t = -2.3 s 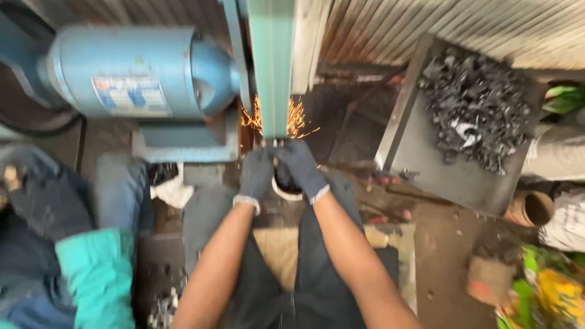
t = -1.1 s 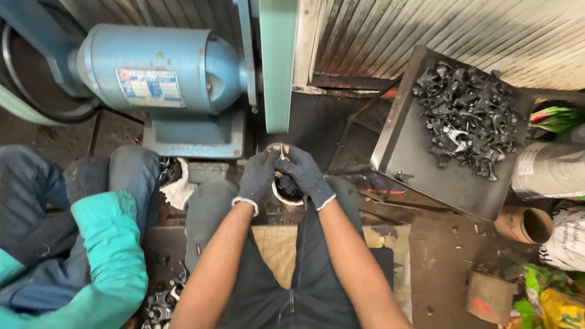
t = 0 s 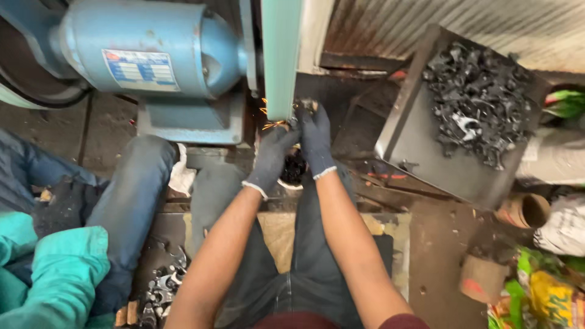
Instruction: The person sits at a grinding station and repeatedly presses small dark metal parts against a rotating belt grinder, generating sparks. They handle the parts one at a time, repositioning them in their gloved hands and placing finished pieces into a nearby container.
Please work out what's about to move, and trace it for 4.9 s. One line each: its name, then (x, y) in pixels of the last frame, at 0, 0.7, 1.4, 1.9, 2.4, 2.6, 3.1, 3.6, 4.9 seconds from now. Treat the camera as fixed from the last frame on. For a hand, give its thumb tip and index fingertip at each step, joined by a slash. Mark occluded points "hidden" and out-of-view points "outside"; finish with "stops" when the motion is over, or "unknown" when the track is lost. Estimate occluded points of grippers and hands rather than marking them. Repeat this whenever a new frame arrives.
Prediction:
small dark metal fork-shaped part: (408, 165) hidden hidden (295, 142) (277, 118) (294, 117) (277, 118) (301, 137) (294, 134)
left hand: (295, 132)/(298, 135) (317, 167)/(315, 161) (318, 168)/(317, 162) (291, 143)/(286, 135) (270, 119)/(269, 125) (290, 120)/(289, 126) (276, 120)/(271, 131) (294, 135)/(280, 142) (282, 140)/(281, 134)
right hand: (301, 106)/(299, 98) (396, 148)/(410, 143) (267, 157)/(275, 144) (304, 144)/(298, 140) (278, 123)/(275, 121) (302, 124)/(299, 118) (286, 123)/(282, 119) (299, 140)/(299, 133) (297, 134)/(293, 128)

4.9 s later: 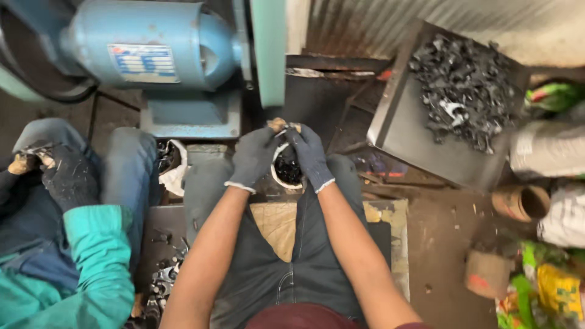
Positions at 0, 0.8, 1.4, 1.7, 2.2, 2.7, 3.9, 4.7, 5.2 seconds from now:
small dark metal fork-shaped part: (287, 129) (282, 121) (291, 119) (281, 142) (273, 130) (283, 132) (275, 118) (290, 112) hidden
left hand: (277, 137)/(275, 132) (275, 125)/(272, 130) (282, 125)/(278, 125) (276, 138)/(274, 133) (268, 128)/(270, 139) (275, 132)/(275, 139) (270, 125)/(276, 133) (286, 125)/(294, 121) (295, 157)/(289, 153)
right hand: (290, 132)/(286, 126) (291, 123)/(288, 123) (298, 119)/(293, 119) (276, 154)/(284, 133) (270, 135)/(265, 128) (277, 144)/(274, 123) (273, 127)/(271, 124) (294, 100)/(295, 93) (411, 69)/(429, 54)

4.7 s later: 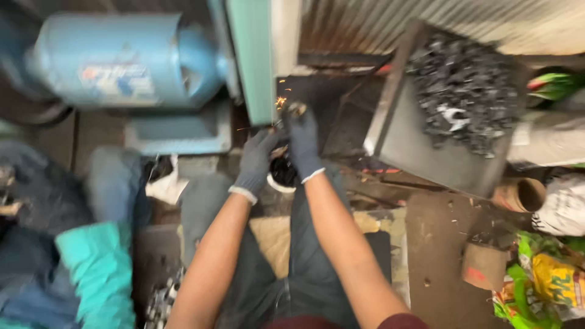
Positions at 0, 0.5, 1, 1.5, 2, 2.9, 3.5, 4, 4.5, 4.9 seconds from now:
small dark metal fork-shaped part: hidden hidden hidden (301, 173) (291, 150) (298, 140) (292, 128) (275, 132) (273, 133) (276, 137)
left hand: (279, 139)/(287, 134) (290, 170)/(283, 165) (292, 176)/(286, 174) (294, 182)/(292, 162) (281, 164)/(274, 154) (283, 143)/(281, 143) (281, 135)/(274, 141) (266, 136)/(265, 149) (272, 133)/(269, 147) (268, 147)/(265, 144)
right hand: (286, 110)/(286, 101) (409, 73)/(428, 56) (398, 128)/(404, 119) (304, 184)/(296, 173) (296, 163)/(289, 164) (298, 148)/(297, 139) (296, 133)/(289, 130) (279, 136)/(280, 136) (283, 140)/(280, 141) (282, 138)/(276, 139)

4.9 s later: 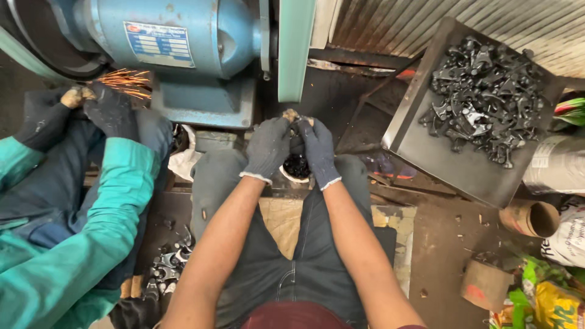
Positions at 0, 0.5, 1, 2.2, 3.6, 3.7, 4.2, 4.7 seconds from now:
small dark metal fork-shaped part: (298, 121) (286, 113) (297, 114) (295, 125) (296, 129) (293, 120) (300, 122) (307, 103)
left hand: (289, 129)/(287, 126) (283, 118)/(277, 123) (291, 120)/(286, 126) (290, 127)/(288, 139) (289, 125)/(286, 134) (284, 120)/(285, 131) (289, 125)/(288, 127) (302, 118)/(304, 121)
right hand: (304, 122)/(298, 123) (293, 120)/(288, 119) (307, 118)/(303, 120) (291, 140)/(287, 121) (291, 142)/(288, 122) (288, 132)/(284, 118) (296, 135)/(297, 117) (312, 95)/(313, 89)

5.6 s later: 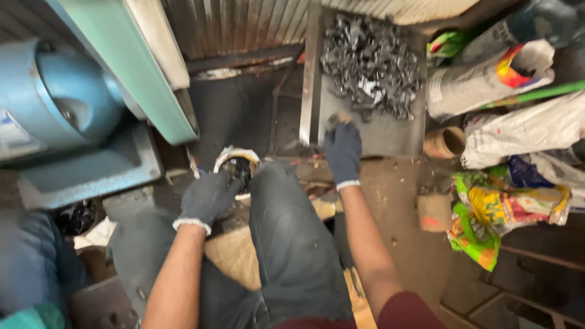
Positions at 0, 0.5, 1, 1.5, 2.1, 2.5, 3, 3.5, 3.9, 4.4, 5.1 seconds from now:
small dark metal fork-shaped part: hidden (331, 126) (231, 173) (181, 150) (225, 150) (205, 141) (211, 152) (199, 146) (203, 140) (194, 151) (199, 137)
left hand: (240, 181)/(232, 181) (240, 189)/(239, 183) (229, 181)/(214, 173) (175, 155)/(176, 165) (210, 157)/(207, 161) (202, 144)/(202, 150) (204, 153)/(200, 159) (193, 149)/(195, 154) (202, 151)/(198, 150) (189, 156)/(192, 163) (198, 148)/(198, 157)
right hand: (325, 128)/(337, 120) (329, 115)/(341, 105) (234, 179)/(229, 177) (190, 152)/(187, 153) (225, 157)/(222, 149) (214, 140)/(209, 140) (218, 153)/(219, 151) (209, 152)/(207, 153) (211, 148)/(208, 146) (206, 155)/(206, 157) (211, 139)/(208, 137)

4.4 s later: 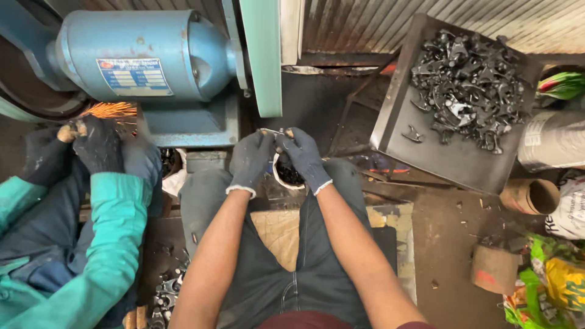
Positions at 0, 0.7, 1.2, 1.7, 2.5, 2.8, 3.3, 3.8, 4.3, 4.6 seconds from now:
small dark metal fork-shaped part: (273, 132) (280, 120) (296, 128) (286, 148) (284, 136) (272, 127) (281, 135) (284, 131) (291, 115) (291, 122)
left hand: (269, 134)/(268, 141) (277, 130)/(274, 138) (286, 130)/(281, 134) (281, 145)/(289, 151) (277, 141)/(273, 147) (267, 125)/(272, 135) (271, 134)/(273, 142) (273, 135)/(272, 143) (288, 127)/(290, 133) (283, 136)/(283, 139)
right hand: (282, 137)/(281, 139) (290, 125)/(287, 123) (295, 138)/(297, 124) (284, 165)/(279, 138) (280, 148)/(276, 130) (272, 135)/(267, 129) (277, 148)/(271, 134) (281, 146)/(277, 129) (294, 110)/(294, 101) (299, 119)/(302, 107)

